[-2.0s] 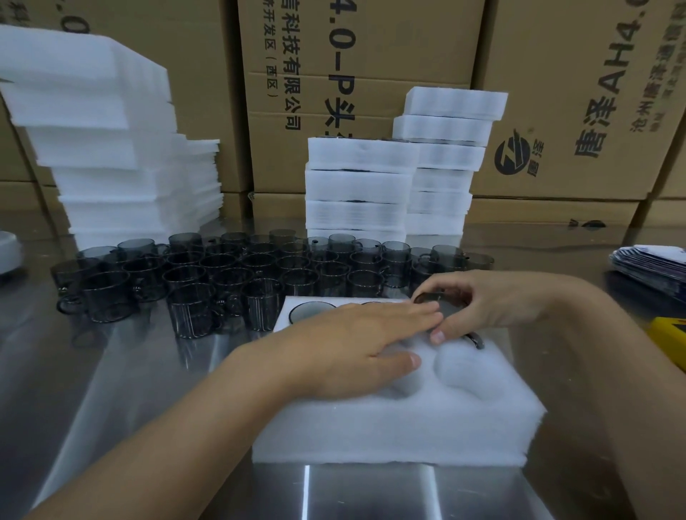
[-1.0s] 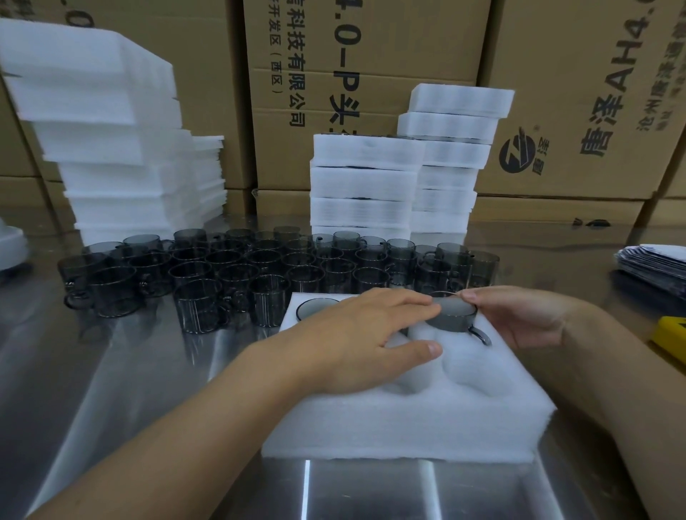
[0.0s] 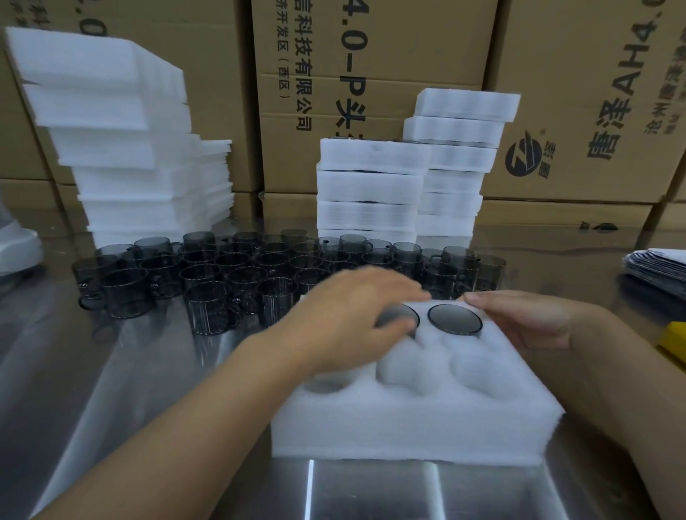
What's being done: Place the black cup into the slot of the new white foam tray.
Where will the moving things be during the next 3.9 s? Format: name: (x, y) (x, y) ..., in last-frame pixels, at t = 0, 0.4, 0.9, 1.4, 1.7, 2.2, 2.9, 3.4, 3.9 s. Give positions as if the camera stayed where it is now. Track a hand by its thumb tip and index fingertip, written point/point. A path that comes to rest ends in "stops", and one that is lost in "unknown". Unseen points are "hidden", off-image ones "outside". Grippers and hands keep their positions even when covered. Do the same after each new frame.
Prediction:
white foam tray: (416, 383) (427, 369) (426, 360) stops
black glass cup: (454, 319) (454, 308) (453, 303) stops
black glass cup: (277, 301) (278, 304) (288, 287) (361, 245) (389, 278) (389, 268) stops
left hand: (411, 314)/(432, 289) (261, 297)/(279, 286) (290, 275)/(295, 274) (369, 255)/(371, 248) (391, 285)/(395, 273) (408, 306)/(380, 226) (406, 299)/(390, 236) (412, 301)/(395, 237) (415, 303)/(391, 244)
right hand: (458, 306)/(437, 320) (450, 304)/(443, 302) (449, 295)/(444, 300) (418, 222)/(415, 240) (389, 254)/(390, 266) (396, 250)/(391, 255) (397, 246)/(391, 244) (397, 241)/(391, 246) (403, 234)/(384, 247)

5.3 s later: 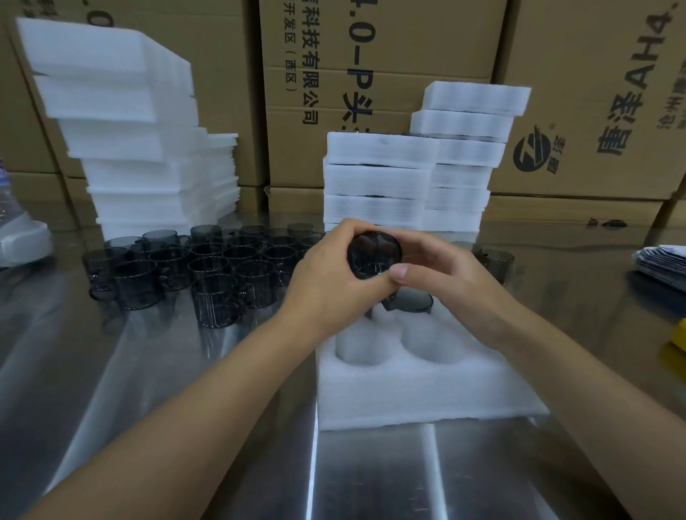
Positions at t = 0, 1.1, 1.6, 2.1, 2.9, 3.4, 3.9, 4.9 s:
black glass cup: (374, 256) (384, 260) (393, 280) (363, 327) (361, 337) (362, 344) stops
black glass cup: (215, 300) (215, 300) (215, 300) (215, 300) (215, 300) (215, 300) (214, 300) (289, 223)
left hand: (405, 267)/(387, 234) (415, 290)/(367, 248) (352, 284)/(348, 265) (350, 254)/(315, 303) (342, 328)/(298, 339) (343, 350)/(298, 352) (265, 281)/(233, 263) (311, 232)/(294, 166)
right hand: (391, 269)/(375, 231) (376, 259)/(396, 227) (384, 277)/(391, 220) (370, 338)/(333, 270) (358, 306)/(358, 285) (353, 326)/(352, 298) (353, 322)/(351, 303) (358, 293)/(362, 306)

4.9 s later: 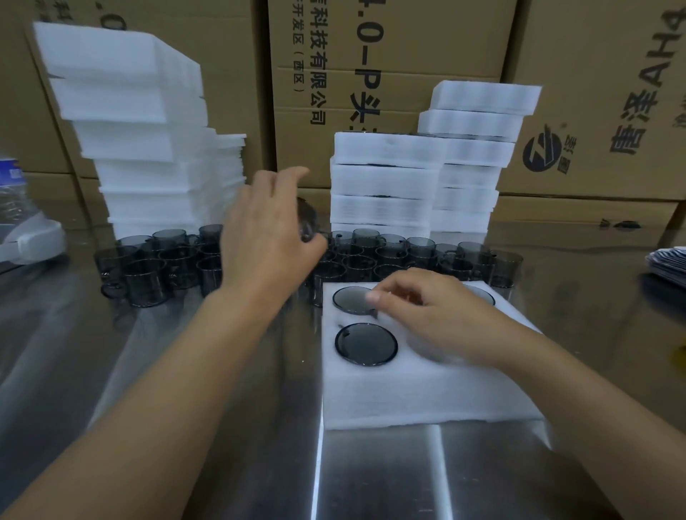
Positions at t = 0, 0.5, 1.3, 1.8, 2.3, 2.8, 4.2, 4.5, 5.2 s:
black glass cup: (296, 223) (399, 265) (407, 259) (409, 260) (409, 262) (410, 265) (403, 252) (413, 259) (446, 311)
left hand: (318, 232)/(301, 166) (434, 289)/(411, 201) (431, 288)/(403, 231) (433, 293)/(405, 235) (431, 296)/(407, 231) (425, 296)/(405, 230) (386, 238)/(364, 215) (396, 241)/(374, 217) (422, 271)/(414, 257)
right hand: (364, 293)/(368, 306) (395, 246)/(390, 247) (412, 224)/(395, 243) (414, 224)/(396, 244) (421, 225)/(398, 240) (418, 232)/(400, 241) (411, 240)/(408, 213) (400, 267)/(412, 234) (434, 309)/(442, 291)

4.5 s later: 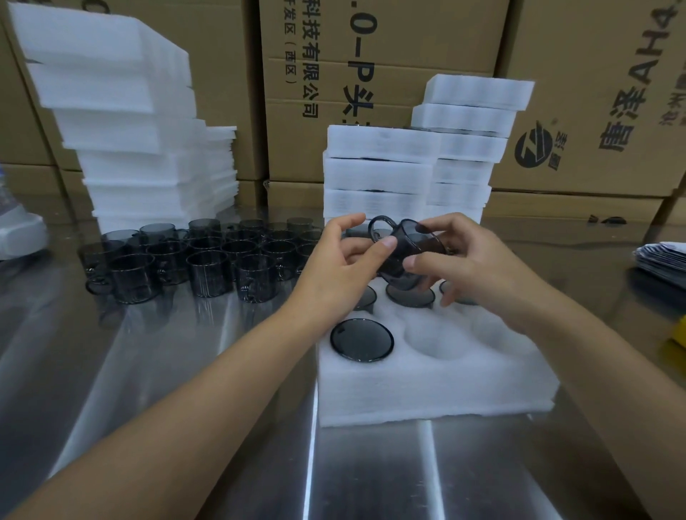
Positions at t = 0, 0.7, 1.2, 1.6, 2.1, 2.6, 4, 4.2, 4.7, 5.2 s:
white foam tray: (435, 348) (435, 348) (435, 348) (435, 348) (436, 350) (385, 361) stops
black glass cup: (361, 340) (361, 340) (361, 340) (361, 340) (362, 343) (306, 353) stops
black glass cup: (409, 253) (444, 306) (436, 325) (434, 338) (435, 338) (383, 345) stops
black glass cup: hidden hidden hidden hidden (320, 273) hidden (340, 227) (378, 233) (393, 264) (402, 274)
left hand: (392, 236)/(369, 211) (419, 265)/(410, 251) (400, 262)/(396, 252) (425, 310)/(409, 267) (416, 320)/(409, 300) (372, 330)/(352, 314) (341, 236)/(336, 226) (373, 249)/(371, 236) (394, 286)/(403, 238) (404, 318)/(400, 211)
right hand: (396, 262)/(408, 228) (432, 303)/(439, 285) (417, 351)/(421, 308) (423, 330)/(408, 302) (430, 327)/(421, 307) (370, 322)/(375, 310) (385, 273)/(386, 281) (400, 241)/(398, 249) (403, 244)/(408, 242) (411, 257)/(396, 230)

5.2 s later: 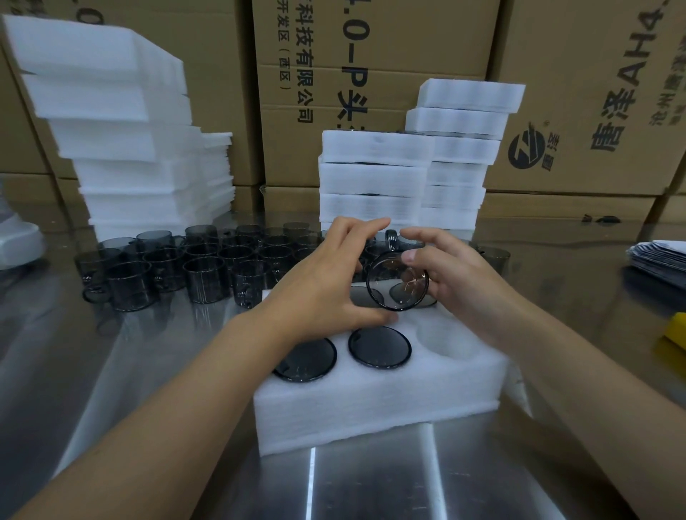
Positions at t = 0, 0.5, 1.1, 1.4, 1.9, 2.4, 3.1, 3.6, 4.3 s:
black glass cup: (396, 278) (398, 278) (392, 271) (391, 271) (391, 267) (440, 287) (450, 322) (449, 326) (450, 336)
left hand: (399, 320)/(394, 215) (406, 324)/(396, 224) (408, 316)/(379, 231) (402, 311)/(372, 230) (389, 306)/(365, 223) (419, 330)/(404, 232) (389, 304)/(389, 306) (397, 299)/(386, 309) (418, 329)/(435, 335)
right hand: (405, 261)/(390, 234) (403, 258)/(387, 238) (405, 249)/(385, 246) (368, 297)/(372, 247) (366, 300)/(373, 236) (441, 278)/(422, 262) (445, 345)/(416, 308) (454, 362)/(425, 319) (453, 374)/(421, 326)

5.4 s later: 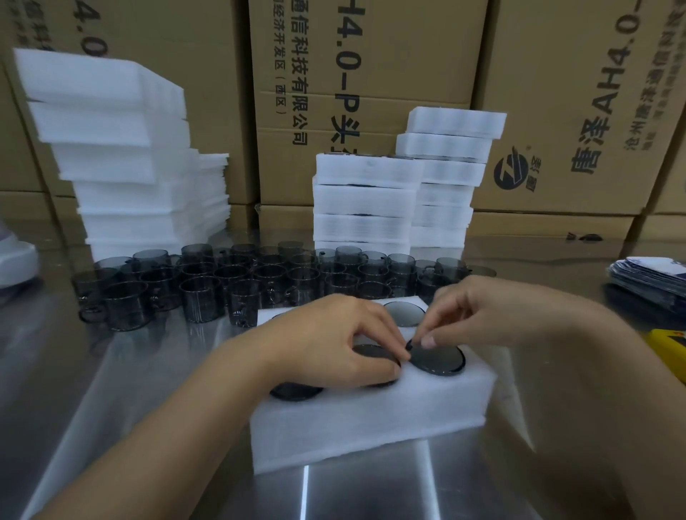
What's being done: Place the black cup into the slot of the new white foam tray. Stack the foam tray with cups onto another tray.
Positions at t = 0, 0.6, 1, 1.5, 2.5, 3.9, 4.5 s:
white foam tray: (372, 382) (376, 284) (372, 99) (355, 137) (363, 134) (370, 124) (370, 124)
black glass cup: (403, 314) (422, 235) (409, 73) hidden hidden hidden hidden
black glass cup: (296, 383) (315, 269) (335, 87) hidden hidden hidden hidden
black glass cup: (372, 365) (393, 271) (375, 88) hidden hidden hidden hidden
black glass cup: (436, 357) (454, 263) (413, 88) hidden hidden hidden hidden
white foam tray: (102, 84) (102, 84) (102, 84) (102, 84) (102, 84) (106, 91) (297, 156)
left hand: (404, 366)/(418, 362) (337, 369)/(348, 305) (314, 109)/(337, 96) (339, 145)/(333, 136) (338, 149)/(336, 163) (156, 100)/(128, 66) (280, 192)/(272, 180)
right hand: (412, 344)/(405, 340) (452, 307)/(398, 257) (422, 112)/(391, 83) (390, 141)/(386, 123) (369, 148)/(375, 142) (421, 301)/(415, 296) (443, 291)/(434, 297)

